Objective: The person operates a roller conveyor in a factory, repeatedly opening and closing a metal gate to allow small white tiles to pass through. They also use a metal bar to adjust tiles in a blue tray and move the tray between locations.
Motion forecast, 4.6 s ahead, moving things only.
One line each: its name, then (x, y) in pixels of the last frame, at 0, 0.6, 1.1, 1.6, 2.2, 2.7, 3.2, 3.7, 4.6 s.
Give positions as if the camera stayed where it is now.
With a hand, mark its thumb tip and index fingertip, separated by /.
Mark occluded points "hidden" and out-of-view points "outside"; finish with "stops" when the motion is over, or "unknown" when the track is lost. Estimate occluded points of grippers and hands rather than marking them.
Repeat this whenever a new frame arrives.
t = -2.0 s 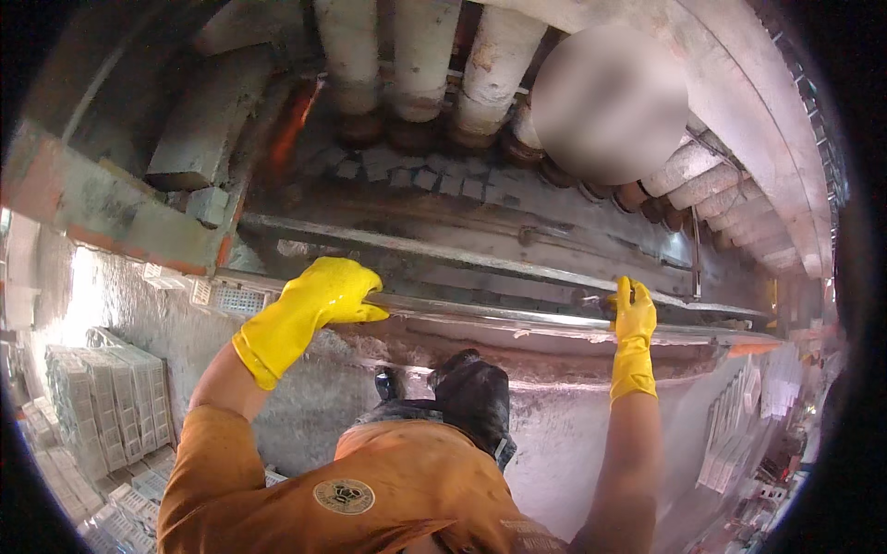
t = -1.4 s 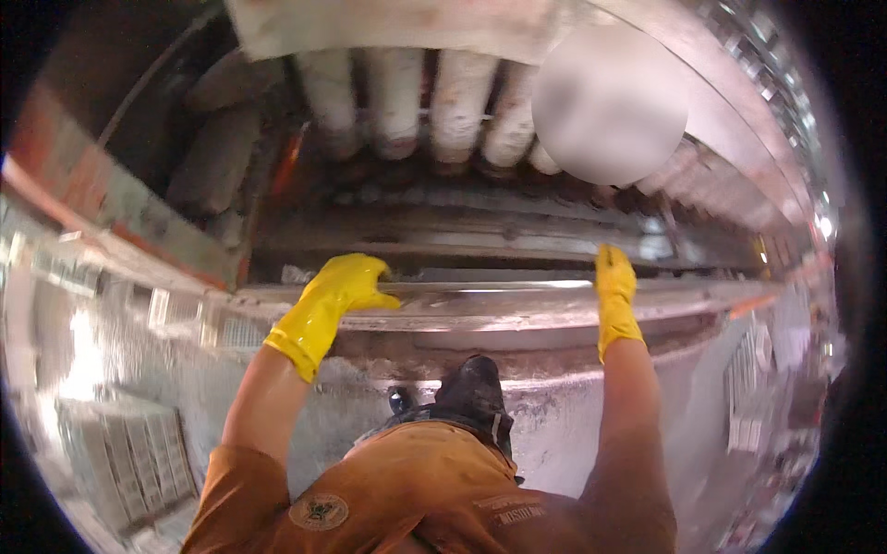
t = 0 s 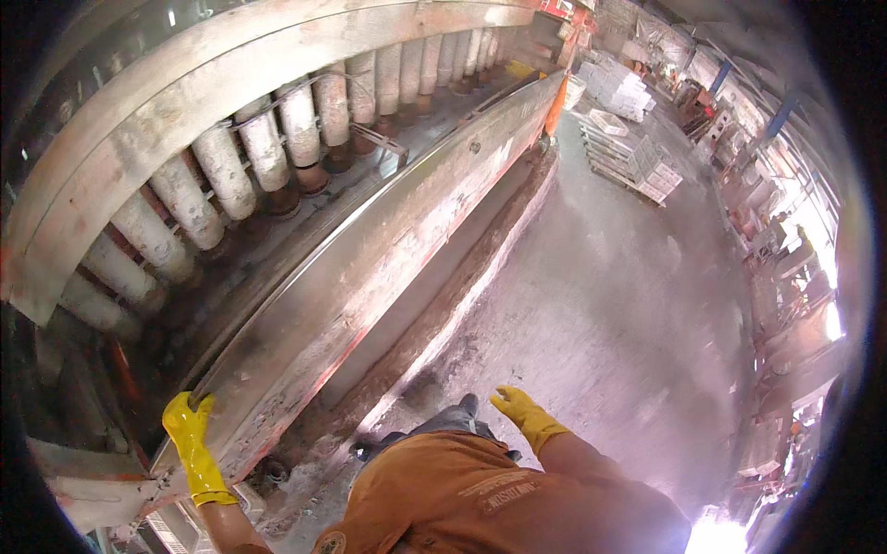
left hand: (208, 404)/(190, 400) (307, 307)/(266, 274) (403, 206)/(380, 203) (405, 216)/(385, 213) (407, 214)/(384, 216) (422, 214)/(390, 195) (552, 420)/(553, 434) (501, 423)/(490, 436) (410, 497)/(405, 509)
right hand: (496, 401)/(501, 392) (584, 401)/(584, 397) (585, 376)/(590, 376) (580, 292)/(590, 288) (453, 161)/(443, 140) (430, 180)/(423, 172) (427, 171)/(415, 149) (351, 234)/(333, 214) (286, 287)/(289, 276)

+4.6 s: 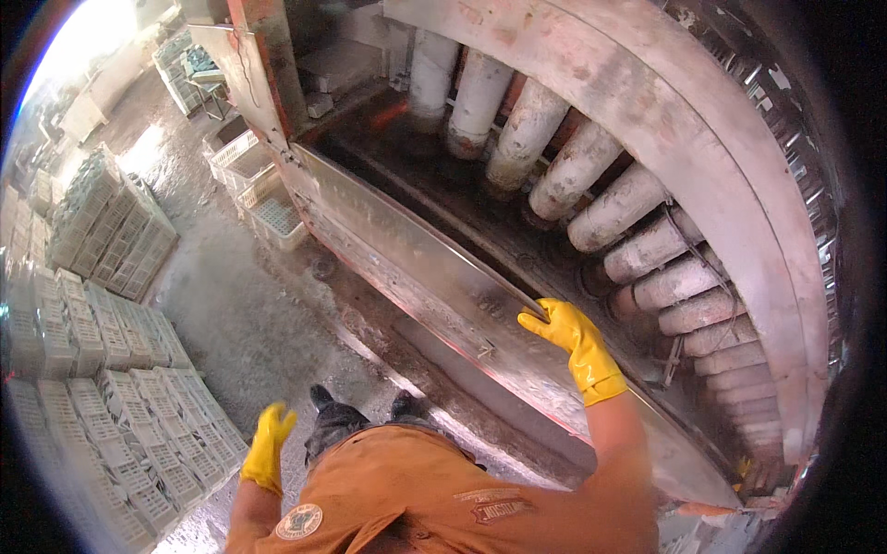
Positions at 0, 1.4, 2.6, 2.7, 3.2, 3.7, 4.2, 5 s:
left hand: (293, 415)/(280, 405) (387, 191)/(378, 177) (425, 214)/(440, 190) (436, 214)/(448, 190) (443, 236)/(456, 201) (442, 242)/(458, 210) (482, 356)/(511, 329) (491, 332)/(493, 301)
right hand: (522, 321)/(533, 317) (562, 315)/(572, 323) (565, 338)/(556, 352) (565, 340)/(557, 351) (562, 342)/(558, 348) (565, 345)/(560, 350) (565, 336)/(562, 343) (558, 316)/(563, 322)

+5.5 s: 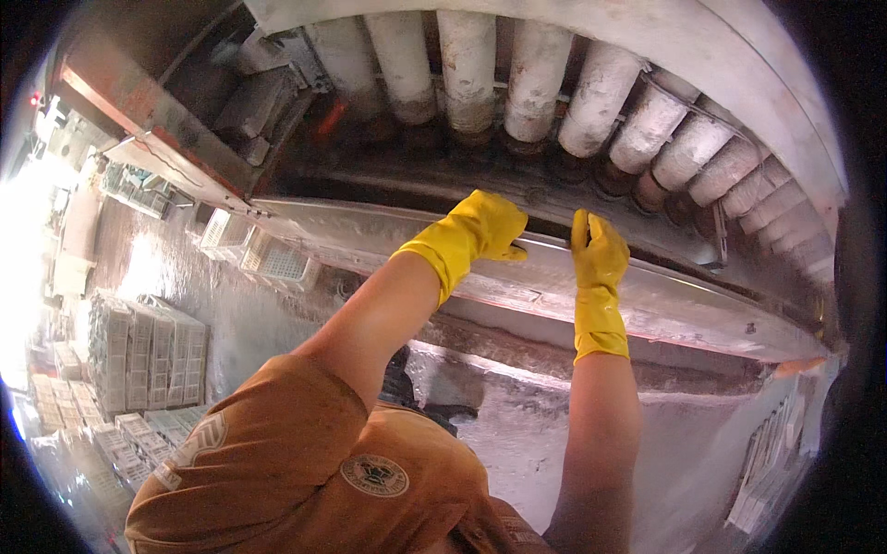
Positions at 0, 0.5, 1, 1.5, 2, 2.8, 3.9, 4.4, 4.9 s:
left hand: (521, 257)/(506, 229) (517, 244)/(510, 217) (513, 236)/(511, 215) (496, 219)/(491, 196) (507, 224)/(504, 184) (715, 296)/(737, 275) (783, 313)/(798, 295) (805, 327)/(815, 312) (803, 316)/(810, 301)
right hand: (579, 215)/(587, 217) (512, 405)/(527, 406) (420, 551)/(417, 548) (443, 519)/(437, 518) (487, 550)/(497, 545) (571, 510)/(574, 504) (700, 479)/(696, 479) (698, 498)/(693, 499) (733, 493)/(731, 493)

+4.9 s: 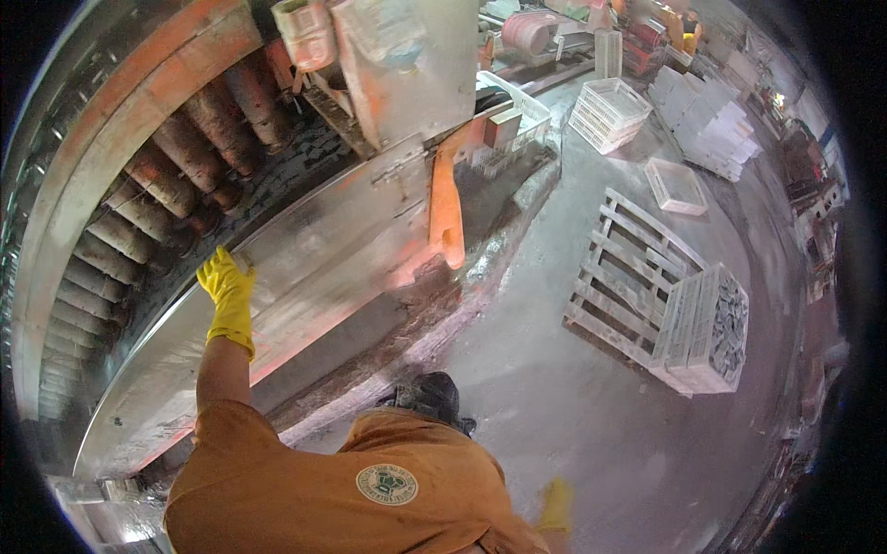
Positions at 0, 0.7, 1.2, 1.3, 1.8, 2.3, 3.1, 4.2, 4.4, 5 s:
black handheld electric air blower: hidden outside outside outside outside hidden hidden hidden outside (487, 23)
left hand: (245, 264)/(219, 245) (218, 282)/(196, 282) (472, 229)/(457, 231) (493, 182)/(477, 179) (409, 108)/(378, 94) (378, 78)/(360, 94) (391, 94)/(376, 99) (395, 86)/(374, 90) stops
right hand: (543, 478)/(546, 475) (571, 362)/(571, 367) (585, 247)/(587, 251) (586, 223)/(589, 227) (496, 100)/(504, 104) (488, 89)/(500, 95) (494, 94)/(503, 99) outside/(337, 5) (404, 2)/(397, 18) (502, 28)/(510, 33)

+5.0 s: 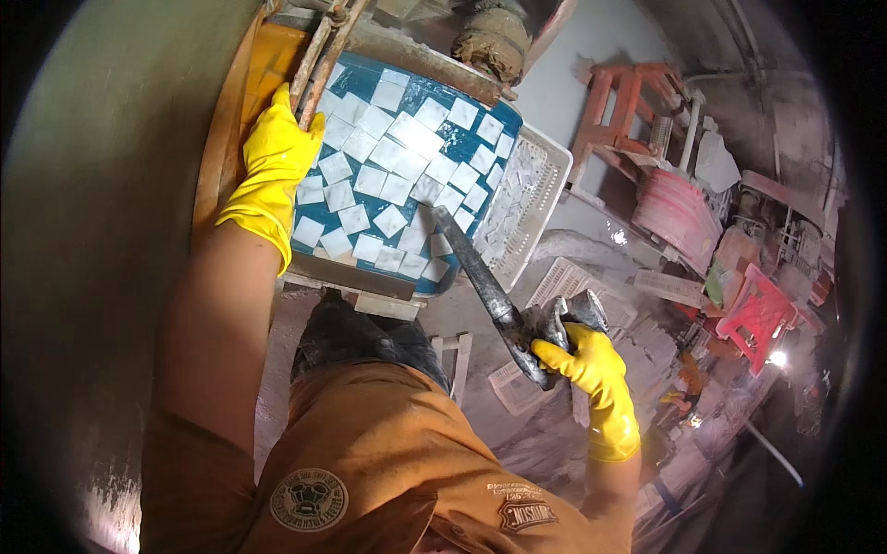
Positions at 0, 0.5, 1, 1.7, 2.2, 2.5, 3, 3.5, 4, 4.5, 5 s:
black handheld electric air blower: (538, 332) (522, 304) (524, 296) (518, 314) (504, 339) (489, 353) (465, 380) (445, 404) (434, 415) (428, 422) (425, 423)
left hand: (319, 113)/(286, 86) (321, 115)/(287, 90) (319, 116)/(286, 92) (313, 111)/(283, 87) (311, 108)/(279, 85) (310, 104)/(278, 81) (309, 101)/(273, 79) (305, 98)/(273, 79) (305, 96)/(273, 77) (299, 90)/(270, 75) (297, 90)/(265, 72)
right hand: (539, 348)/(549, 340) (532, 323)/(550, 310) (533, 319)/(555, 305) (529, 329)/(545, 324) (511, 350)/(525, 343) (498, 360)/(510, 355) (477, 380)/(489, 377) (460, 401)/(470, 400) (448, 412)/(459, 412) (438, 414)/(447, 414) (428, 415)/(436, 412)

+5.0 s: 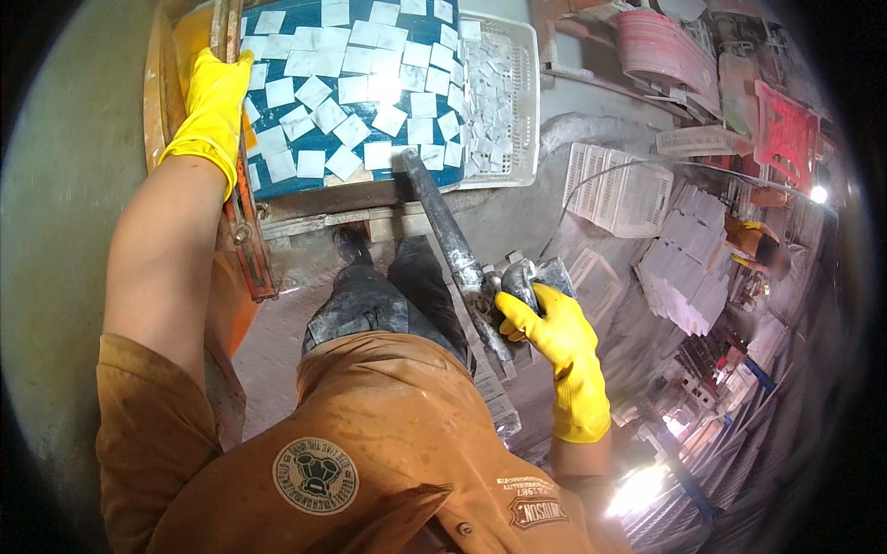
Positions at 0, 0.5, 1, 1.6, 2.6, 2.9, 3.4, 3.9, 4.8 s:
black handheld electric air blower: (498, 288) (481, 301) (487, 276) (504, 197) hidden hidden hidden hidden hidden
left hand: (250, 50)/(216, 54) (241, 56)/(212, 59) (233, 60)/(207, 58) (225, 68)/(204, 64) (241, 77)/(204, 74) (244, 73)/(208, 73) (240, 76)/(204, 74) (234, 70)/(199, 68) (247, 70)/(195, 64)
right hand: (503, 302)/(512, 304) (483, 309)/(493, 311) (497, 268)/(490, 284) (509, 181)/(507, 211) unknown

